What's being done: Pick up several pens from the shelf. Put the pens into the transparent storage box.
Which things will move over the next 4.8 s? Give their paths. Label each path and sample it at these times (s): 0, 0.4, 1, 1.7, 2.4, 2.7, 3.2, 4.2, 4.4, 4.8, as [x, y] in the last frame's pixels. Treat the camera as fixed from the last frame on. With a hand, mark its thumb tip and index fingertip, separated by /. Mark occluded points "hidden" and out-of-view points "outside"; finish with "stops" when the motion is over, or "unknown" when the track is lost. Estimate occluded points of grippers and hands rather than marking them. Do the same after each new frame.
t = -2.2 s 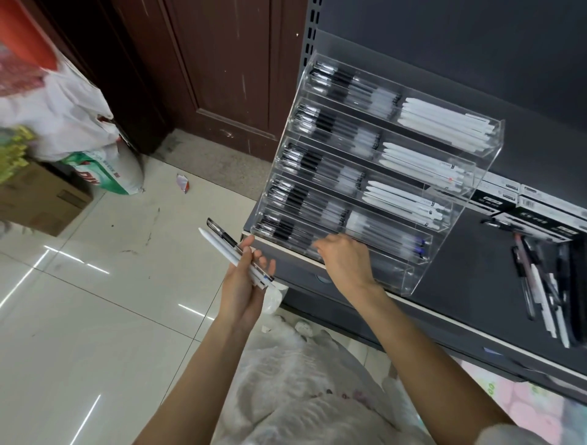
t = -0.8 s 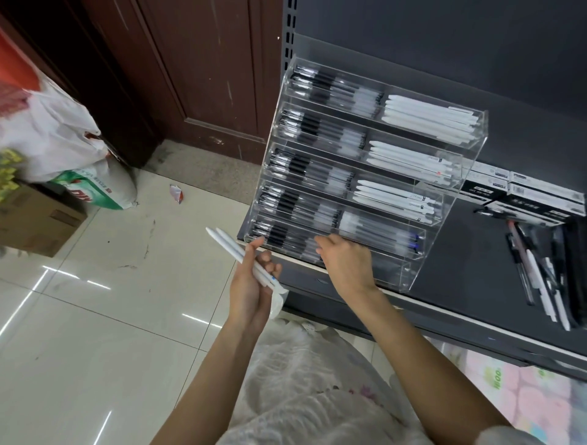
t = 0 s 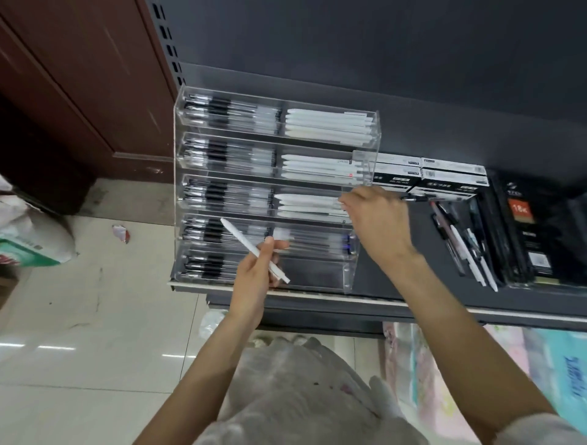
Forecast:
white pen: [255, 250] [258, 243] [308, 212] [325, 202] hidden hidden hidden hidden hidden hidden
translucent red pen: [446, 228] [446, 228] [446, 228] [446, 228] [446, 228] [446, 228] [446, 228] [432, 237] [451, 203] [469, 232]
clear pen with black grip: hidden hidden hidden hidden hidden hidden hidden [438, 235] [449, 204] [466, 243]
clear pen with black grip: hidden hidden hidden hidden hidden hidden hidden [435, 240] [445, 206] [460, 244]
clear pen with black grip: hidden hidden hidden hidden hidden hidden [428, 216] [437, 211] [440, 210] [453, 251]
left hand: [269, 237]/[291, 246] [276, 231]/[292, 237] [319, 212]/[318, 239] [314, 207]/[316, 198] [432, 221]/[441, 195] [440, 235]/[450, 195] [433, 226]/[429, 203] [431, 233]/[418, 223] [453, 211]/[455, 218] [475, 243]/[491, 243]
right hand: [363, 228]/[352, 221] [366, 205]/[351, 207] [343, 225]/[342, 216] [357, 207]/[351, 204] [467, 280]/[472, 258] [443, 276]/[459, 251] [450, 274]/[461, 250] [459, 270]/[464, 250] [473, 260]/[478, 242] [492, 206]/[476, 197]

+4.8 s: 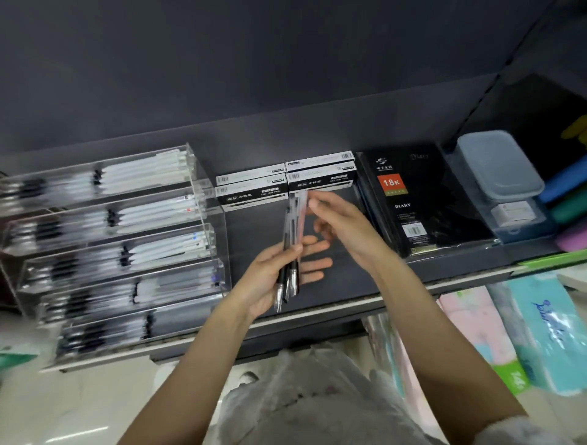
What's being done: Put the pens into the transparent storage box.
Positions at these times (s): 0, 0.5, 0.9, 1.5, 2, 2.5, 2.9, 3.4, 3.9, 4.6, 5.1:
translucent red pen: [300, 234] [278, 264] [278, 280] [282, 299] [245, 270] [215, 285] [144, 337] [45, 396] [36, 412] [31, 423] [53, 406]
clear pen with black grip: [293, 248] [267, 274] [268, 283] [265, 264] [252, 225] [214, 259] [139, 314] [120, 328] [104, 338] [88, 341] [98, 340]
clear pen with black grip: [288, 251] [264, 274] [265, 282] [263, 262] [254, 231] [218, 265] [151, 315] [55, 377] [48, 392] [43, 404] [62, 385]
clear pen with black grip: [283, 261] [257, 285] [259, 291] [260, 263] [254, 237] [217, 271] [150, 321] [47, 388] [43, 402] [33, 416] [55, 396]
left hand: [302, 246]/[319, 239] [277, 273]/[289, 248] [279, 285]/[290, 264] [283, 307]/[294, 287] [254, 267]/[247, 265] [235, 284]/[230, 279] [138, 314]/[160, 297] [29, 377]/[52, 364] [27, 389]/[39, 384] [18, 402]/[32, 391] [40, 384]/[54, 375]
right hand: [311, 203]/[303, 196] [271, 224]/[259, 220] [263, 239]/[252, 230] [260, 240]/[254, 234] [292, 246]/[290, 236] [255, 269]/[252, 262] [180, 314]/[175, 312] [152, 326]/[146, 328] [132, 333]/[127, 329] [97, 349]/[81, 346] [131, 335]/[139, 329]

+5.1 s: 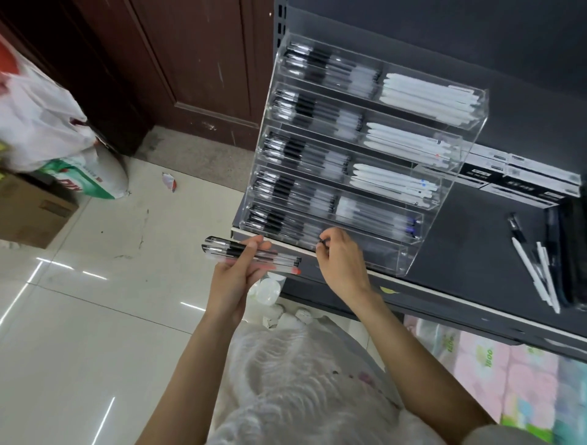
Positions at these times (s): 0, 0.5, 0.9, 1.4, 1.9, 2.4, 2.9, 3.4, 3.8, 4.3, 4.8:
translucent red pen: [260, 265] [288, 262] [307, 264] [309, 255] [313, 255] [305, 256] [357, 244] [369, 204] [371, 206] [394, 209] [394, 209]
clear pen with black grip: [254, 250] [292, 247] [377, 256] [359, 256] [361, 252] [361, 252] [361, 252] [361, 252] [361, 252] hidden hidden
clear pen with black grip: [249, 256] [286, 252] [311, 258] [310, 248] [362, 243] [360, 247] [364, 247] [367, 247] [367, 247] hidden hidden
left hand: [258, 241]/[268, 240] [297, 239]/[308, 236] [317, 244]/[325, 243] [317, 236]/[325, 252] [320, 232]/[330, 239] [310, 228]/[323, 234] [340, 228]/[343, 222] [344, 211]/[341, 195] [340, 213]/[342, 202] [411, 223]/[420, 212] [513, 263]/[557, 247]
right hand: [321, 239]/[322, 237] [320, 261]/[316, 253] [403, 264]/[403, 260] [396, 257]/[383, 260] [396, 250]/[393, 247] [363, 251]/[359, 246] [390, 252]/[390, 249] [407, 239]/[405, 228] [409, 237]/[394, 221] [494, 262]/[481, 246] [514, 304]/[536, 278]

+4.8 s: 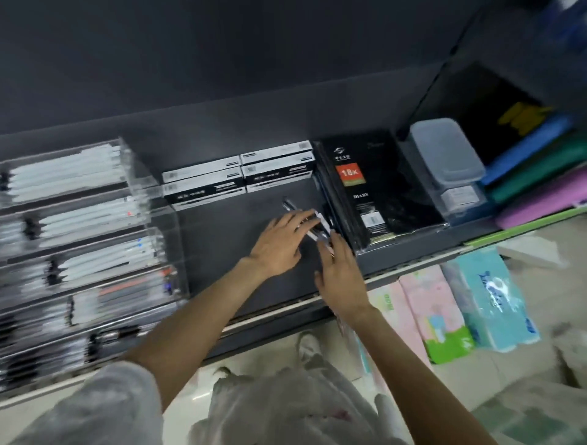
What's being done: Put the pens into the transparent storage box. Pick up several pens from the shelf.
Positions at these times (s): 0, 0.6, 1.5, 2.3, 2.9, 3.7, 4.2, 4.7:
white pen: [326, 226] [322, 240] [306, 219] [279, 222] [285, 234] [273, 193] [265, 223] [246, 230]
white pen: [314, 237] [310, 244] [298, 222] [270, 230] [277, 238] [251, 232] [245, 226] [217, 228]
clear pen with black grip: hidden hidden [260, 252] [265, 275] [274, 285] [265, 278] [269, 270] [251, 262]
clear pen with black grip: [302, 218] [305, 222] [278, 243] [290, 260] [297, 239] [266, 233] [256, 228] [236, 227]
clear pen with black grip: hidden hidden [274, 245] [286, 263] [292, 242] [260, 235] [252, 230] [229, 231]
left hand: [295, 247]/[316, 213] [303, 242]/[322, 216] [292, 238]/[295, 247] [292, 242]/[307, 238] [300, 250]/[315, 246] [273, 240]/[286, 231] [268, 232]/[277, 217] [246, 225]/[253, 212]
right hand: [319, 279]/[323, 246] [319, 282]/[318, 248] [337, 222]/[338, 203] [290, 214]/[280, 199] [293, 202]/[284, 189] [296, 201]/[289, 194] [291, 262]/[281, 256] [276, 289]/[292, 276]

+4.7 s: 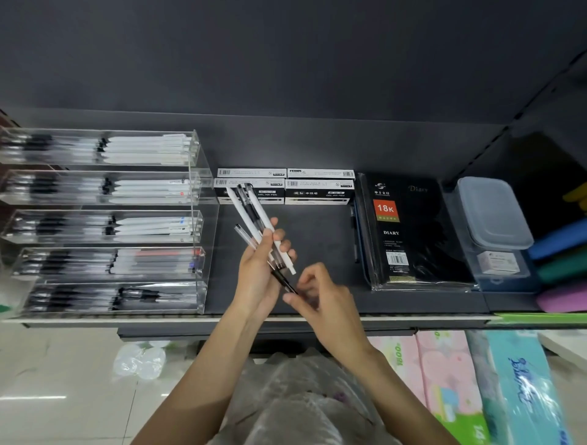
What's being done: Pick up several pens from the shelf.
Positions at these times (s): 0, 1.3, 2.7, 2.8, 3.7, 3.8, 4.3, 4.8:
white pen: [271, 231] hidden [37, 288] [34, 291] [36, 316] [37, 314] [32, 309] [49, 304]
white pen: [248, 223] [307, 257] [21, 303] [17, 309] [17, 328] [20, 325] [15, 324] [29, 318]
clear pen with black grip: [268, 261] [329, 254] [47, 285] [50, 288] [152, 292] [146, 293] hidden hidden
clear pen with black grip: [263, 228] [319, 253] [38, 298] [35, 299] [38, 317] [41, 316] [34, 311] [95, 314]
clear pen with black grip: [257, 228] [313, 252] [31, 301] [27, 305] [30, 322] [32, 321] [24, 317] [42, 311]
left hand: [272, 228]/[282, 218] [324, 266]/[332, 268] [48, 286]/[71, 272] [44, 290]/[68, 279] [44, 309]/[60, 295] [45, 308]/[62, 293] [42, 303]/[58, 288] [52, 298]/[62, 287]
right hand: [283, 293]/[300, 286] [328, 235]/[328, 231] [91, 300]/[92, 299] [92, 303]/[90, 304] [196, 294]/[181, 289] [180, 303]/[163, 297] [72, 324]/[86, 307] [131, 323]/[122, 316]

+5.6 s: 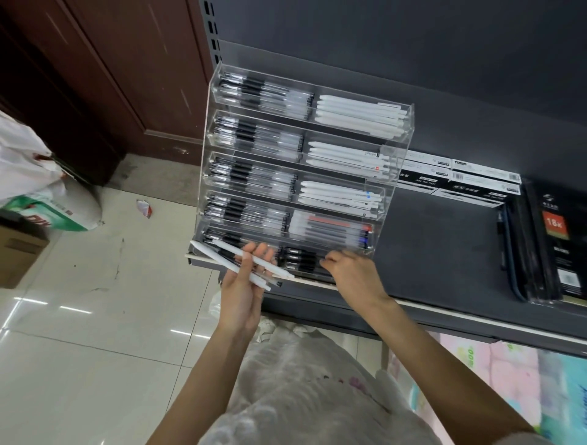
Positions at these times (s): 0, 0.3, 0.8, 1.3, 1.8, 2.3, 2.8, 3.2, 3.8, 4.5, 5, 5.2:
white pen: [253, 259] [260, 256] [263, 260] [340, 188] [341, 186] hidden hidden hidden hidden hidden hidden hidden
white pen: [230, 265] [236, 262] [241, 266] [241, 247] [269, 236] [283, 238] [250, 251] [251, 248] [252, 246] [372, 159] [355, 155] [357, 155]
clear pen with black grip: [241, 262] [246, 261] [250, 265] [252, 249] [280, 239] [292, 236] [321, 263] [320, 261] [319, 261] hidden hidden hidden
left hand: [247, 252]/[258, 242] [254, 249]/[265, 239] [260, 254]/[271, 241] [257, 236]/[277, 228] [286, 223]/[306, 228] [310, 229]/[321, 235] [271, 240]/[269, 255] [266, 238]/[273, 250] [268, 237]/[273, 246] [324, 178]/[320, 173] [328, 163]/[332, 151] [330, 165]/[333, 148]
right hand: [341, 265]/[321, 256] [338, 266]/[318, 256] [280, 285]/[287, 269] [375, 202]/[372, 199] [321, 231]/[323, 224] [319, 253]/[320, 252] [347, 275]/[351, 274] [370, 304]/[359, 298] [338, 272]/[311, 257] [410, 183]/[411, 180] [396, 157]/[386, 162] [397, 158]/[386, 163]

